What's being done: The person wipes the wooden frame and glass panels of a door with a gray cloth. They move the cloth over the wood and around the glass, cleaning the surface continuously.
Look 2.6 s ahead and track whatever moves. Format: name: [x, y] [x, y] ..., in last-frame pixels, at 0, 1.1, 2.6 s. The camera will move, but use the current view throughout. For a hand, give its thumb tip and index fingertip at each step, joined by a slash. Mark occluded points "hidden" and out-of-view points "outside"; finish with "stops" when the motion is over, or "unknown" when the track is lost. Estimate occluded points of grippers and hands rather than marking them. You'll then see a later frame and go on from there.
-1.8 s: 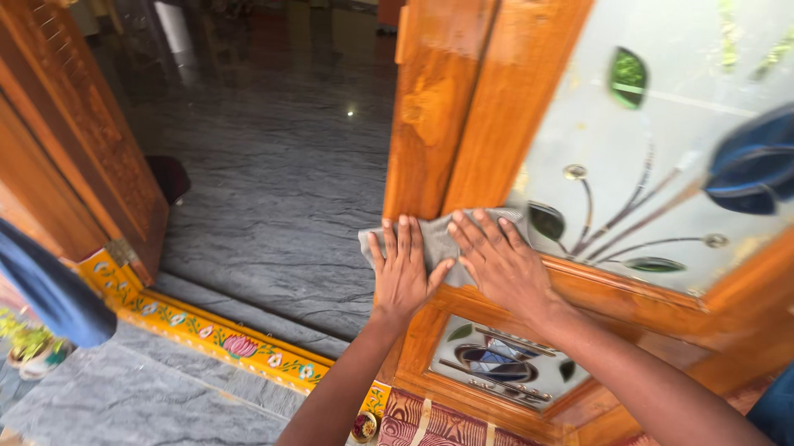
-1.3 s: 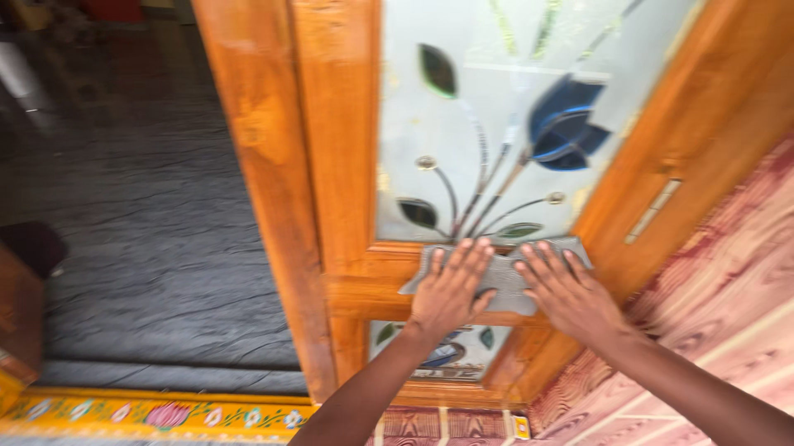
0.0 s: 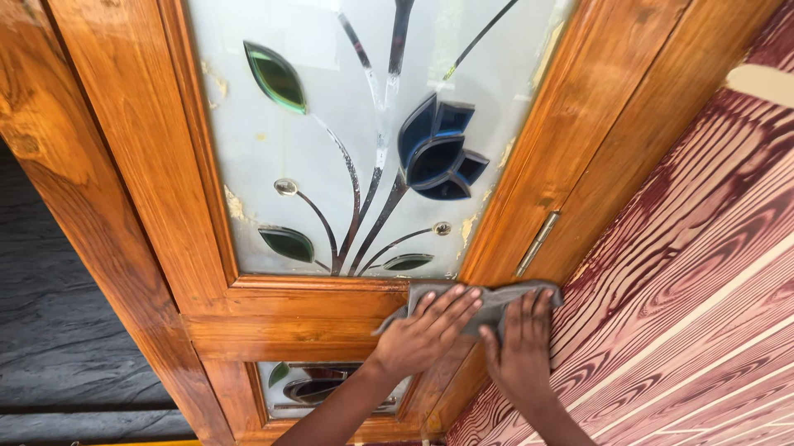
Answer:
gray cloth: [486, 306] [700, 21] [419, 330]
left hand: [451, 330]/[475, 301] [637, 110]/[706, 3] [386, 362]/[398, 336]
right hand: [483, 329]/[513, 300] [714, 67]/outside [406, 352]/[441, 323]

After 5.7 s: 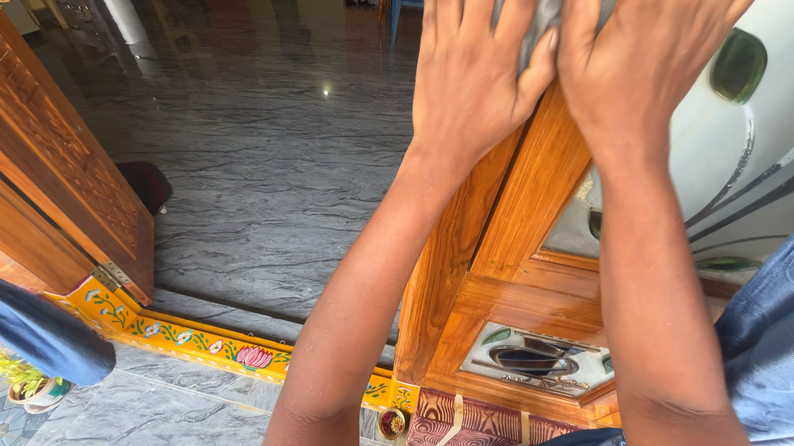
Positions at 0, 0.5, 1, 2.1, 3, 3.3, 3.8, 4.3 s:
gray cloth: [552, 17] [561, 63] [533, 144] hidden [477, 432] [465, 415] [443, 409] [459, 398]
left hand: [550, 38]/outside [515, 131]/[503, 64] [492, 193]/[483, 138] [485, 407]/[457, 346] [458, 409]/[485, 394] [436, 387]/[481, 397] [385, 352]/[401, 359] [390, 374]/[387, 337]

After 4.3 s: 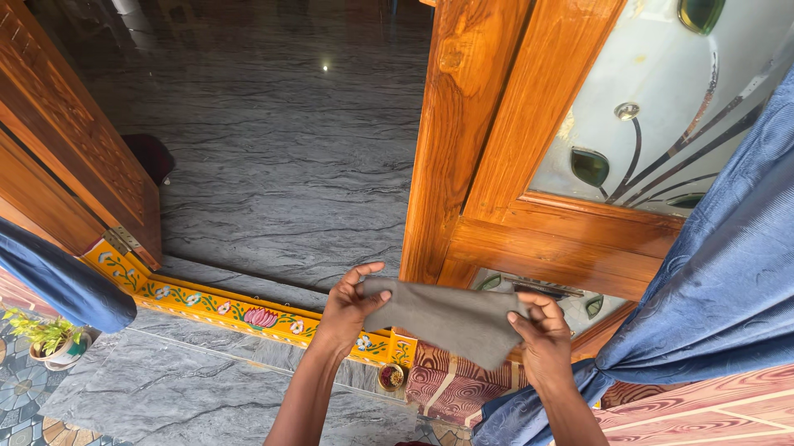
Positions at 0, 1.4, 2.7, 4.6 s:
gray cloth: [447, 318] [466, 221] [472, 212] outside
left hand: [388, 296]/[386, 267] [469, 247]/[459, 211] [482, 222]/[450, 178] unknown
right hand: [512, 315]/[521, 301] [477, 237]/[499, 214] [476, 239]/[520, 214] outside

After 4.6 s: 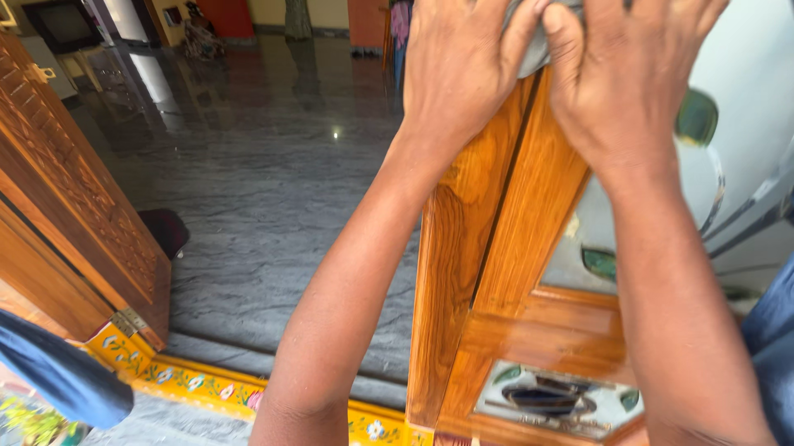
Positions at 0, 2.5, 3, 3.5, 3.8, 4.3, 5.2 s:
gray cloth: [540, 31] outside outside [534, 36] [550, 68] [529, 200] [458, 329]
right hand: [558, 20]/outside outside outside [583, 28]/outside [548, 86]/outside [496, 227]/[524, 172] [465, 344]/[455, 313]

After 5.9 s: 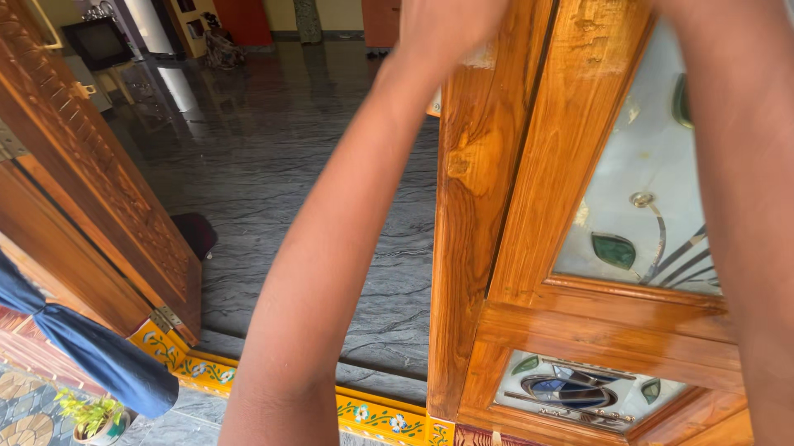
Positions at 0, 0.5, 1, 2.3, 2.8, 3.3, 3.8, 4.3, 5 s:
gray cloth: hidden hidden [497, 63] [471, 350] [532, 6] [527, 35] [523, 62] [515, 208] [471, 350]

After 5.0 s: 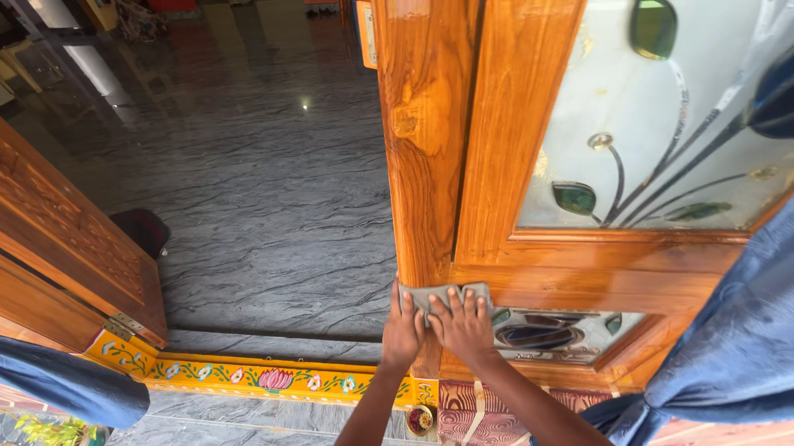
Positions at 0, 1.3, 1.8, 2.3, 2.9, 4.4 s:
gray cloth: [444, 301] hidden hidden outside [470, 203] [604, 261]

